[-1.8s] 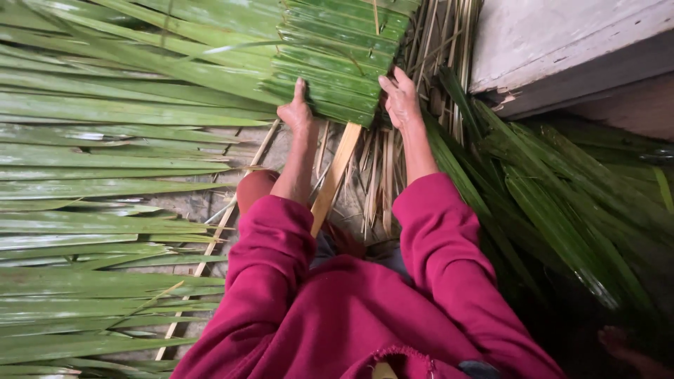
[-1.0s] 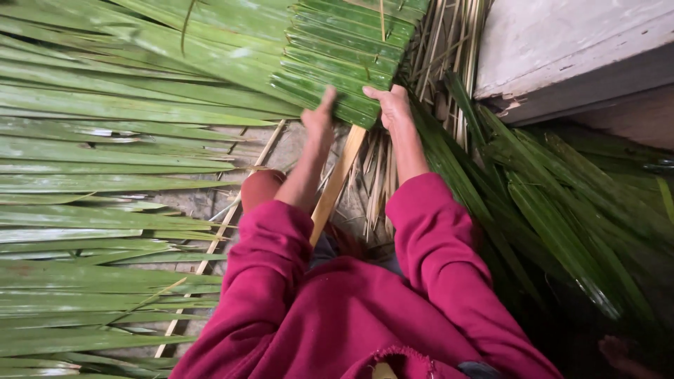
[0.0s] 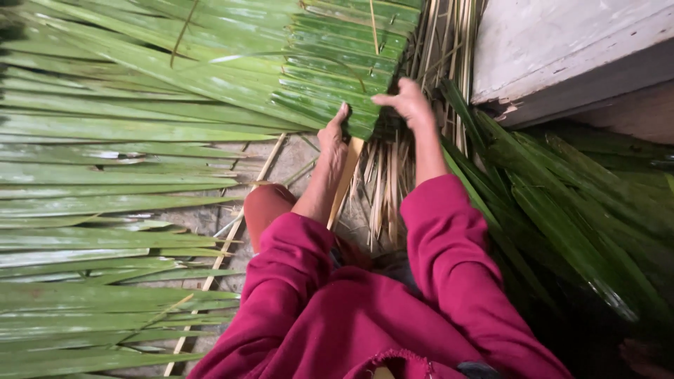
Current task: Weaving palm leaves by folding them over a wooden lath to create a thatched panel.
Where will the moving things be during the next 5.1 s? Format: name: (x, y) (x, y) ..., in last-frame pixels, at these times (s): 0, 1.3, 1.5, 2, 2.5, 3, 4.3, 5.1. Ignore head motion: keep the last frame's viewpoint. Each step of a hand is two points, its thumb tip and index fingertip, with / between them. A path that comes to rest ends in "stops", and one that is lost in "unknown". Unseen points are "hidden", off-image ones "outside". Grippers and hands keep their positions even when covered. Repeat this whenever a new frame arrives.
long thin stitching strip: (352, 72) (360, 61) (363, 63) (388, 60) (366, 66) (360, 76) (347, 78) (347, 78)
right hand: (373, 101)/(389, 87) (374, 84)/(375, 86) (368, 87)/(371, 90) (365, 91)/(368, 91) (362, 94)/(367, 96) (358, 99)/(365, 100) (386, 101)/(389, 95) (374, 126)/(371, 119)

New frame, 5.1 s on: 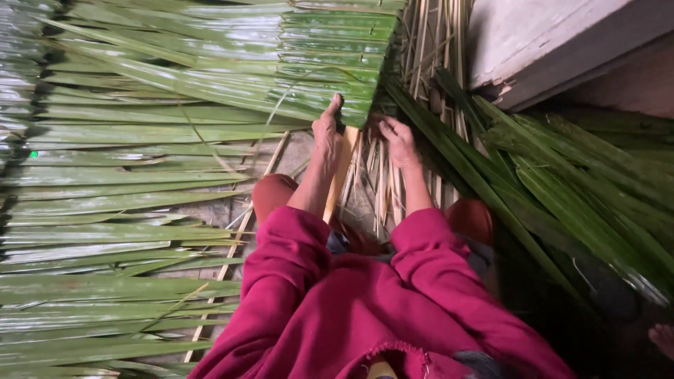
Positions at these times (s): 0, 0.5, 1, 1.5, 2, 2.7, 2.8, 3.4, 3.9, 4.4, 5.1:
left hand: (341, 87)/(336, 103) (343, 88)/(337, 104) (342, 93)/(336, 108) (341, 94)/(333, 107) (341, 94)/(334, 108) (342, 96)/(335, 108) (340, 95)/(332, 109) (339, 94)/(332, 107) (335, 95)/(331, 109) (331, 126)/(340, 88) (338, 116)/(345, 87)
right hand: (378, 121)/(375, 114) (364, 117)/(364, 110) (362, 115)/(357, 120) (361, 114)/(357, 114) (358, 115)/(356, 114) (370, 119)/(362, 116) (386, 103)/(383, 95) (352, 98)/(351, 96) (344, 118)/(350, 114) (343, 117)/(348, 113) (342, 120)/(344, 116)

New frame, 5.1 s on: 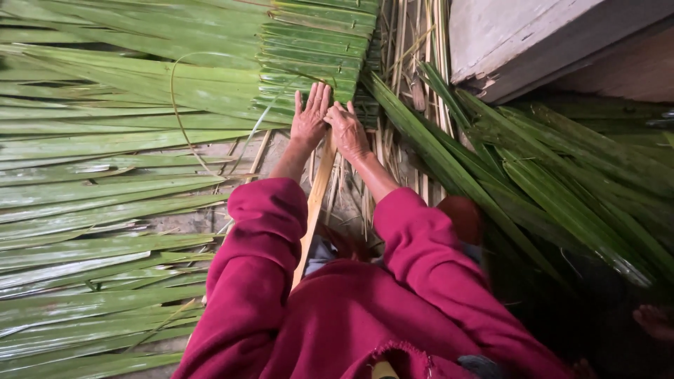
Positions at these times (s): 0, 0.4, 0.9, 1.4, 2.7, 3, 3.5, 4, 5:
long thin stitching strip: (300, 76) (304, 69) (330, 78) (333, 64) (320, 76) (321, 77) (318, 68) (326, 57) (333, 54)
right hand: (327, 120)/(329, 116) (330, 125)/(330, 121) (348, 66)/(368, 39) (347, 60)/(343, 54) (339, 113)/(333, 103) (326, 110)/(331, 107) (324, 112)/(330, 108) (326, 114)/(329, 113) (322, 118)/(326, 118)

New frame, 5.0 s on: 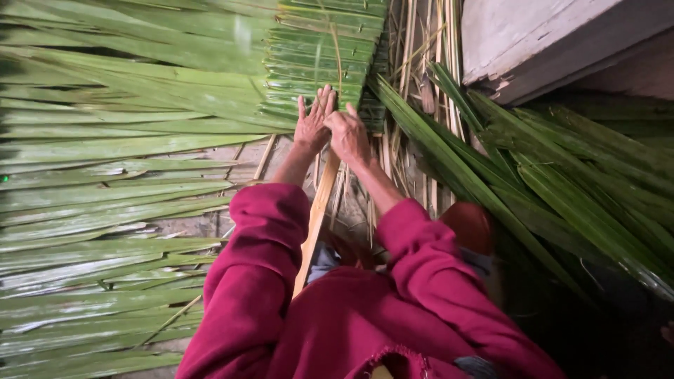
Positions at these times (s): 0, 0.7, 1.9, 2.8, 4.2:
green palm thatch panel on wooden lath: (320, 61) (319, 58) (320, 60) (323, 57) (327, 48)
long thin stitching strip: (338, 58) (339, 56) (345, 58) (346, 61) (352, 68)
left hand: (329, 122)/(332, 92) (329, 118)/(332, 89) (331, 117)/(332, 89) (331, 116)/(334, 89) (335, 106)/(338, 78)
right hand: (326, 123)/(330, 124) (317, 128)/(323, 110) (324, 127)/(329, 127) (332, 121)/(333, 116) (337, 111)/(337, 114)

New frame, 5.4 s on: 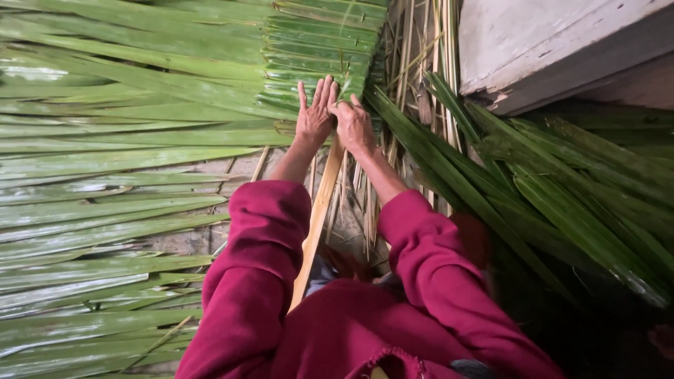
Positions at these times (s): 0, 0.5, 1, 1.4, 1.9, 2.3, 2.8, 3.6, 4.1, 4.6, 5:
green palm thatch panel on wooden lath: (321, 54) (320, 54) (321, 54) (319, 58) (322, 56) (321, 55) (322, 58) (322, 57) (323, 58) (326, 60) (327, 66)
long thin stitching strip: (347, 84) (352, 80) (353, 80) (364, 85) (350, 90) (330, 106) (316, 117) (310, 124) (394, 81) stops
long dark green palm leaves: hidden hidden hidden hidden hidden hidden hidden (427, 156) (427, 156) (448, 164) (459, 178)
left hand: (332, 109)/(334, 83) (334, 108)/(333, 81) (337, 109)/(334, 81) (336, 114)/(338, 84) (339, 112)/(336, 83) (337, 113)/(339, 83) (336, 113)/(339, 83) (331, 114)/(339, 82) (328, 109)/(321, 81) (329, 117)/(322, 88) (358, 143)/(356, 117)
right hand: (334, 109)/(336, 112) (330, 113)/(335, 114) (335, 115)/(336, 117) (340, 116)/(337, 120) (330, 127)/(336, 128) (326, 136)/(334, 137) (321, 148)/(331, 147) (327, 148)/(326, 154) (364, 141)/(367, 116) (441, 174)/(453, 159) (439, 185)/(445, 176)

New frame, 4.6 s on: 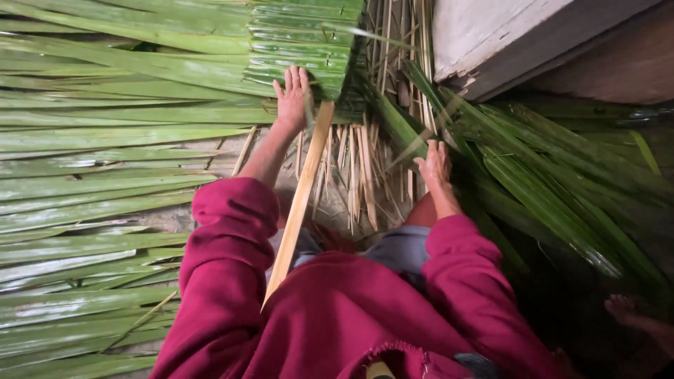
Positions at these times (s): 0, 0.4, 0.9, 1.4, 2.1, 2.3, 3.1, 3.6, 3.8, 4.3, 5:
long dark green palm leaves: (423, 149) (434, 163) (439, 160) (454, 166) (458, 164) (455, 161) (457, 169) (449, 171) (436, 160) (421, 151) (415, 150)
left hand: (306, 100)/(299, 69) (336, 126)/(334, 100) (336, 128)/(342, 112) (338, 129)/(341, 118) (332, 133)/(338, 117) (331, 136)/(337, 118) (331, 137)/(338, 118) (385, 151)/(371, 131) (373, 127)/(366, 124) (368, 122)/(367, 123) (356, 116)/(354, 121)
right hand: (418, 160)/(428, 145) (415, 171)/(421, 162) (423, 164)/(433, 155) (450, 155)/(453, 143) (448, 152)/(464, 139) (444, 154)/(459, 137) (456, 165)/(458, 148) (435, 161)/(443, 155) (411, 149)/(416, 131) (408, 130)/(403, 114) (391, 122)/(387, 105)

